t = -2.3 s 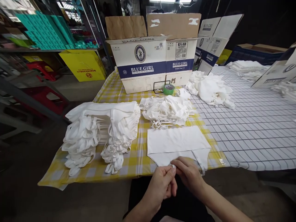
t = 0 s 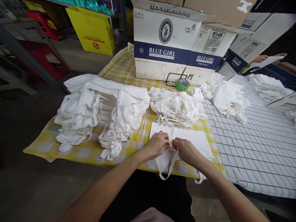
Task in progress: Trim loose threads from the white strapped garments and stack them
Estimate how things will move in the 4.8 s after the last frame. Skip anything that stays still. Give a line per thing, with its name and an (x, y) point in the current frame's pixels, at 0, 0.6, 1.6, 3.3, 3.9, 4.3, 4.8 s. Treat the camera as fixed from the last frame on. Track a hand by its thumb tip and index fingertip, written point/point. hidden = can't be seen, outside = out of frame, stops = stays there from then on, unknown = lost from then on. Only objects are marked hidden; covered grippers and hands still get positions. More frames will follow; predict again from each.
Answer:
white strapped camisole: (182, 143) (183, 144) (178, 145) (88, 75) (112, 94) (110, 92) (106, 97)
left hand: (171, 146)/(170, 148) (168, 150)/(170, 149) (156, 129)/(153, 128) (6, 18)/(3, 19) (87, 70)/(86, 69) (107, 83)/(112, 81) (103, 89)/(110, 85)
right hand: (183, 149)/(177, 151) (178, 151)/(171, 146) (208, 136)/(209, 137) (159, 65)/(161, 76) (142, 85)/(142, 82) (113, 82)/(109, 81) (109, 103)/(105, 94)

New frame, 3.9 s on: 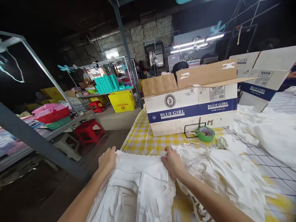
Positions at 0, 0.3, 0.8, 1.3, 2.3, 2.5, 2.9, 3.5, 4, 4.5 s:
white strapped camisole: (138, 175) (135, 180) (132, 188) (133, 186) hidden hidden hidden hidden hidden hidden
stack of white strapped garments: (132, 202) (132, 202) (132, 202) (132, 202) (132, 202) (132, 202) (132, 202) (132, 202) (137, 187) (134, 191)
left hand: (118, 152)/(117, 149) (133, 164)/(137, 157) (130, 174)/(135, 164) (131, 173)/(136, 163) (162, 177)/(159, 167) (159, 169)/(155, 164) (165, 175)/(161, 167) (165, 174)/(161, 168) (158, 164)/(155, 169) (165, 172)/(162, 167)
right hand: (165, 156)/(164, 152) (137, 176)/(134, 172) (135, 207)/(131, 191) (139, 195)/(138, 180) (184, 176)/(179, 167) (185, 171)/(180, 162) (182, 168)/(178, 164) (181, 168)/(176, 164) (176, 155)/(173, 158) (167, 155)/(169, 163)

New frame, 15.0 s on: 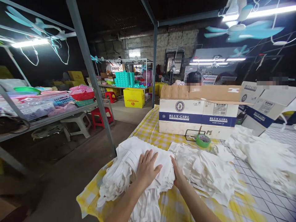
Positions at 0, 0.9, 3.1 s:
left hand: (159, 163)/(157, 151) (135, 161)/(131, 149) (134, 169)/(140, 167)

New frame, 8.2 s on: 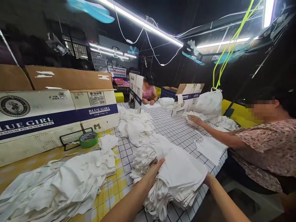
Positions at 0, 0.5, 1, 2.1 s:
right hand: (193, 157)/(189, 157) (194, 169)/(187, 165) (203, 180)/(193, 173) (195, 171)/(204, 167)

